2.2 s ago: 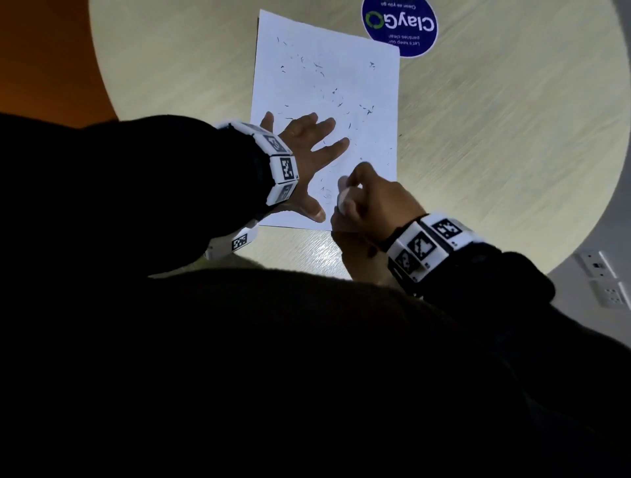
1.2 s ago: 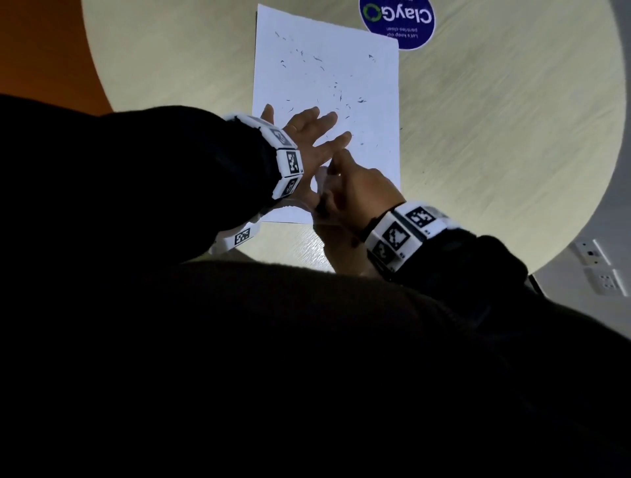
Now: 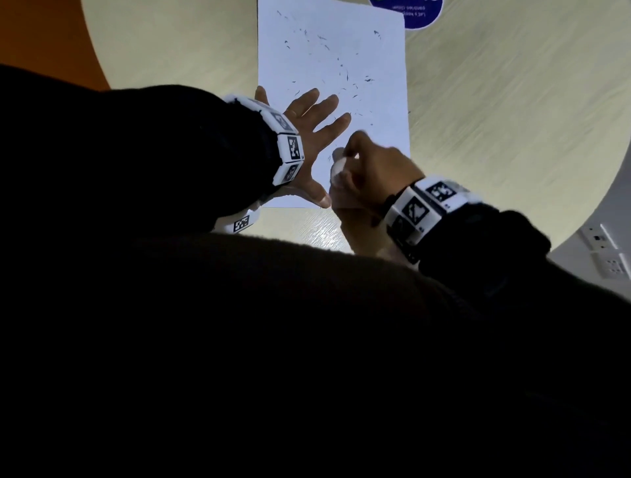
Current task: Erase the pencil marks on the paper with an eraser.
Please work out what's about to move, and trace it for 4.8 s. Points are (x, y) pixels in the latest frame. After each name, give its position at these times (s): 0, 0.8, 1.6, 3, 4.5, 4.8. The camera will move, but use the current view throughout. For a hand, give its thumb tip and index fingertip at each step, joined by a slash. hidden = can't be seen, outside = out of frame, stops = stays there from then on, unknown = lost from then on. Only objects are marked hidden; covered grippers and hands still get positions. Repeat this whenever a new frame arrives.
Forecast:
white eraser: (338, 171) (360, 146) (349, 175) (351, 138) (342, 127) (343, 115)
left hand: (334, 201)/(345, 111) (336, 199)/(345, 108) (338, 197)/(344, 108) (339, 174)/(337, 86) (344, 173)/(328, 74) (347, 173)/(328, 73)
right hand: (341, 162)/(349, 149) (367, 138)/(377, 128) (354, 174)/(362, 160) (355, 134)/(362, 126) (346, 118)/(356, 122) (349, 109)/(362, 110)

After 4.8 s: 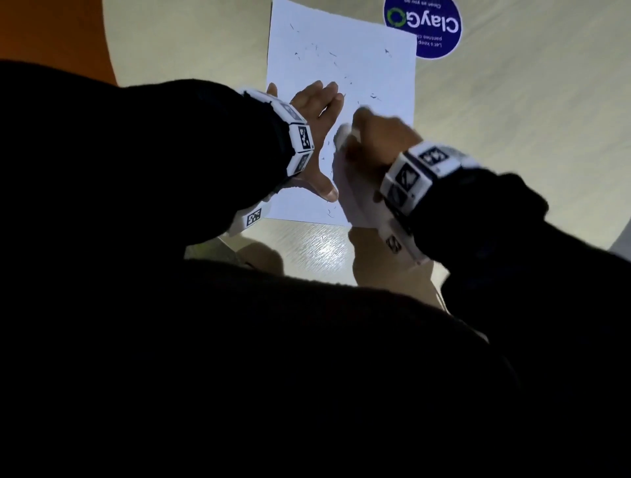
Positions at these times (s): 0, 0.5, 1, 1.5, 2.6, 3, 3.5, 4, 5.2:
white eraser: (343, 137) (337, 163) (354, 113) (349, 125) (328, 146) (324, 149) (329, 118) (338, 106) (328, 123)
left hand: (342, 195)/(336, 93) (342, 193)/(335, 94) (340, 191)/(337, 93) (338, 192)/(335, 93) (316, 194)/(314, 94) stops
right hand: (350, 132)/(363, 135) (348, 145)/(358, 149) (351, 107)/(364, 107) (345, 132)/(359, 136) (334, 144)/(346, 143) (331, 137)/(342, 142) (330, 111)/(338, 119) (336, 104)/(344, 106) (324, 125)/(335, 126)

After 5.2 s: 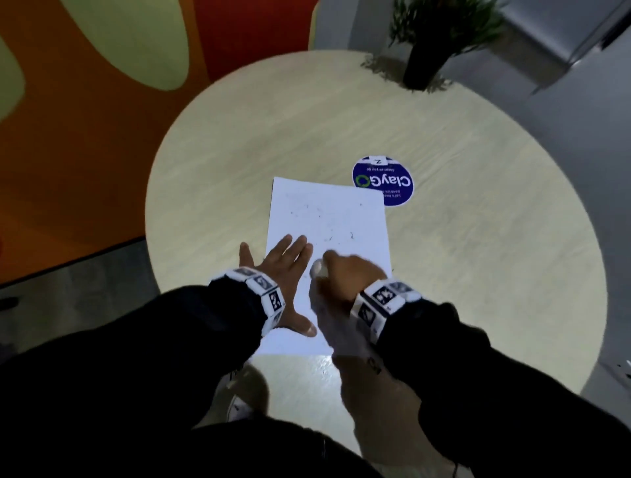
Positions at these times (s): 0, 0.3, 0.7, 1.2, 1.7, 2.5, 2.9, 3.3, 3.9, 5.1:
white eraser: (318, 269) (328, 257) (324, 262) (309, 274) (310, 266) (309, 271) (299, 286) (299, 293) (320, 260) (301, 287)
left hand: (315, 331)/(308, 245) (316, 331)/(309, 246) (311, 329)/(309, 245) (300, 319)/(302, 244) (301, 319)/(303, 245) (300, 318)/(301, 244) (300, 317)/(300, 244) (300, 316)/(301, 243) (301, 318)/(300, 242) (296, 313)/(293, 240)
right hand: (315, 271)/(324, 270) (323, 264)/(332, 259) (325, 269)/(332, 261) (309, 263)/(320, 273) (310, 266)/(320, 270) (305, 279)/(316, 281) (304, 285)/(314, 286) (305, 286)/(317, 290) (318, 271)/(328, 268) (308, 281)/(317, 281)

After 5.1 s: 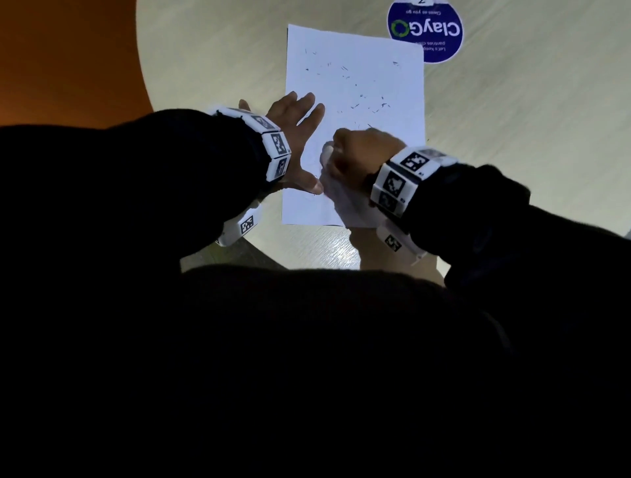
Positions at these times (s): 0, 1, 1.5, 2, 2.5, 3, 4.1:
white eraser: (328, 155) (328, 148) (347, 160) (356, 157) (327, 146) (327, 150) (331, 134)
white sheet of paper: (355, 128) (355, 128) (355, 128) (358, 130) (366, 135) stops
left hand: (321, 185)/(317, 104) (321, 187)/(314, 103) (330, 178)/(333, 123) (342, 168)/(347, 141) (323, 166)/(323, 135) (326, 171)/(326, 139) (332, 136)/(330, 127)
right hand: (337, 146)/(345, 148) (333, 155)/(343, 158) (355, 158)/(361, 153) (392, 181)/(395, 178) (331, 196)/(347, 130) (341, 204)/(353, 120) (334, 204)/(352, 118)

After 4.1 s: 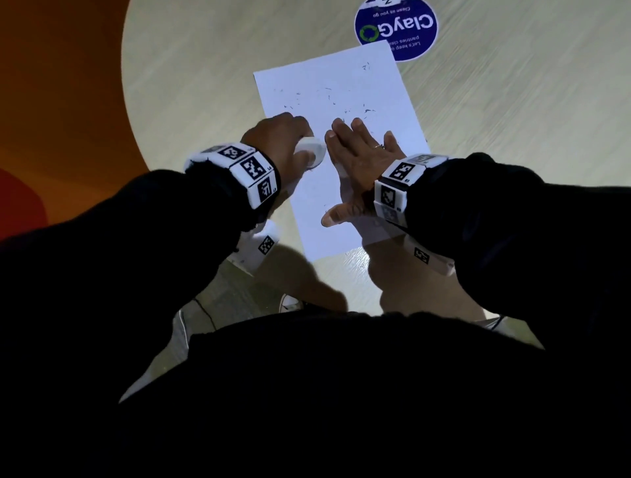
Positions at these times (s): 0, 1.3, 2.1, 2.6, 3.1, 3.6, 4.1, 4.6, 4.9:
white eraser: (310, 152) (315, 149) (308, 176) (310, 174) (310, 186) (307, 183) (304, 178) (308, 186) (296, 172)
left hand: (310, 155)/(309, 146) (320, 163)/(315, 152) (308, 171)/(301, 165) (311, 177)/(307, 168) (309, 174)/(304, 167) (311, 176)/(303, 173) (303, 173)/(297, 166) (307, 186)/(299, 179) (297, 174)/(288, 169)
right hand: (324, 221)/(331, 132) (322, 223)/(332, 131) (317, 229)/(312, 139) (318, 229)/(313, 137) (318, 228)/(315, 138) (296, 193)/(314, 136) (313, 228)/(314, 139) (315, 215)/(315, 133) (318, 206)/(312, 132)

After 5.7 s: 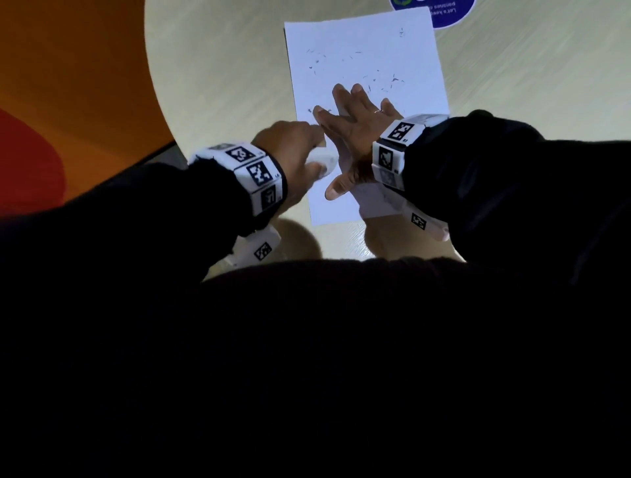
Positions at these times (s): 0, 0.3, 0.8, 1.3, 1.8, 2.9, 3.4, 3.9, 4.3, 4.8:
white eraser: (321, 162) (324, 167) (316, 132) (319, 135) (329, 124) (334, 127) (335, 167) (339, 149) (337, 145) (335, 167)
white sheet of paper: (372, 114) (372, 114) (372, 114) (372, 114) (372, 114) (372, 114) (372, 114) (389, 106) stops
left hand: (320, 156)/(315, 150) (323, 166)/(319, 160) (317, 134)/(310, 131) (321, 138)/(314, 132) (332, 123)/(324, 116) (334, 124)/(325, 120) (334, 164)/(330, 158) (340, 148)/(334, 144) (340, 148)/(332, 142) (336, 171)/(330, 165)
right hand: (329, 171)/(321, 105) (305, 158)/(321, 103) (316, 171)/(318, 106) (343, 184)/(337, 98) (340, 180)/(336, 96) (343, 189)/(337, 99) (336, 199)/(335, 100) (353, 196)/(347, 125) (353, 197)/(343, 125) (345, 204)/(336, 138)

